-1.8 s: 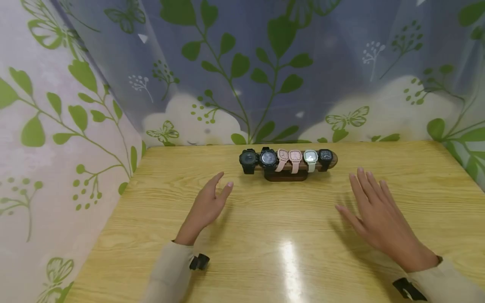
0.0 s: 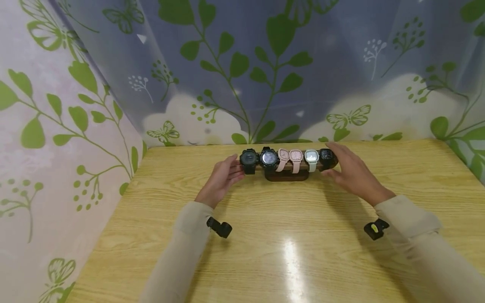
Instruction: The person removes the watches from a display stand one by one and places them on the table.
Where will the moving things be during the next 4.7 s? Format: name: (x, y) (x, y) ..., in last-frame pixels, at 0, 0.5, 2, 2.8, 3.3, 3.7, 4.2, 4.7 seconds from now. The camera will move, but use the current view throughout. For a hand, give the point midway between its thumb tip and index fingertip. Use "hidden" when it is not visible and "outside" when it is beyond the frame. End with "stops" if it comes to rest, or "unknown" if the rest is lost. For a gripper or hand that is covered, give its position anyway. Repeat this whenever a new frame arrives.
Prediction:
small black watch: (326, 158) (326, 158) (350, 169) (317, 196) (288, 204) (276, 204) (268, 202) (263, 202)
right hand: (320, 158) (316, 158) (339, 169) (311, 193) (284, 201) (273, 201) (267, 200) (262, 201)

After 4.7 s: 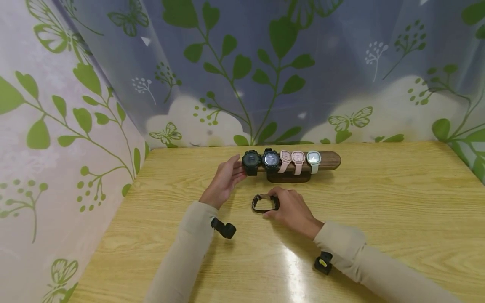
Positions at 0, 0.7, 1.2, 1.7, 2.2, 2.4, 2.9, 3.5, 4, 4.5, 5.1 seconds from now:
pale mint green watch: (314, 161) (314, 161) (314, 161) (314, 161) (314, 161) (314, 161) (314, 161) (311, 161) (313, 161) (323, 161) (335, 162)
right hand: (264, 202) (277, 198) (302, 195) (327, 184) (332, 167) (326, 164) (311, 161) (306, 160) (309, 161) (317, 162) (326, 162)

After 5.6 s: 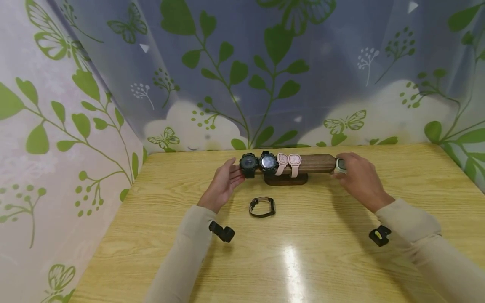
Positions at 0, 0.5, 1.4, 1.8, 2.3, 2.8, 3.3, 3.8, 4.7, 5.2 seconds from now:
pale mint green watch: (340, 166) (342, 175) (326, 197) (319, 199) (311, 203) (301, 205) (294, 205) stops
right hand: (330, 166) (334, 174) (321, 191) (315, 194) (309, 198) (301, 200) (295, 201) (293, 201) (311, 190) (327, 180)

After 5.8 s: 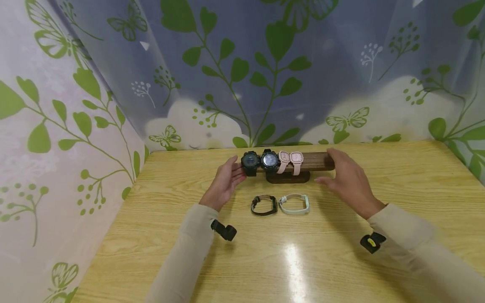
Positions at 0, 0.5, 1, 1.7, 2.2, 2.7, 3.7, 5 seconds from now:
pink square watch: (297, 162) (297, 162) (296, 162) (296, 163) (298, 163) (310, 163) (320, 161) (322, 162)
right hand: (318, 164) (299, 162) (291, 160) (291, 161) (294, 161) (303, 162) (314, 162) (313, 162)

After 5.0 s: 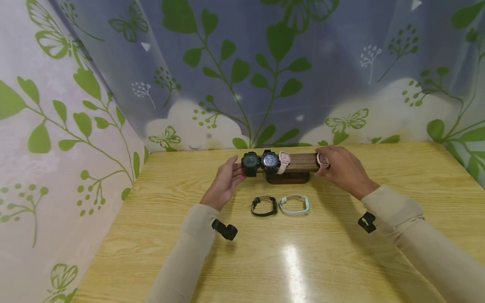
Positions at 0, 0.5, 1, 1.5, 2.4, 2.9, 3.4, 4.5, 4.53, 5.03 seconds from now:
pink square watch: (322, 162) (325, 162) (329, 162) (332, 163) (335, 163) (338, 162) (343, 163) (341, 192) (341, 193) (335, 199)
right hand: (313, 162) (316, 162) (318, 162) (321, 162) (324, 163) (326, 162) (332, 164) (337, 189) (336, 189) (331, 196)

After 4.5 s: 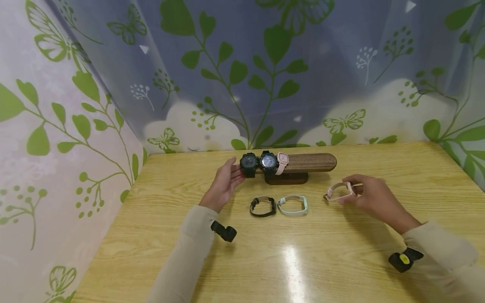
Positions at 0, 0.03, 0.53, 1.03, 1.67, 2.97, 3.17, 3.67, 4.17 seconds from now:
pink square watch: (339, 192) (339, 193) (333, 199) (327, 202) stops
right hand: (335, 189) (335, 189) (329, 196) (324, 199) (322, 200) (325, 158) stops

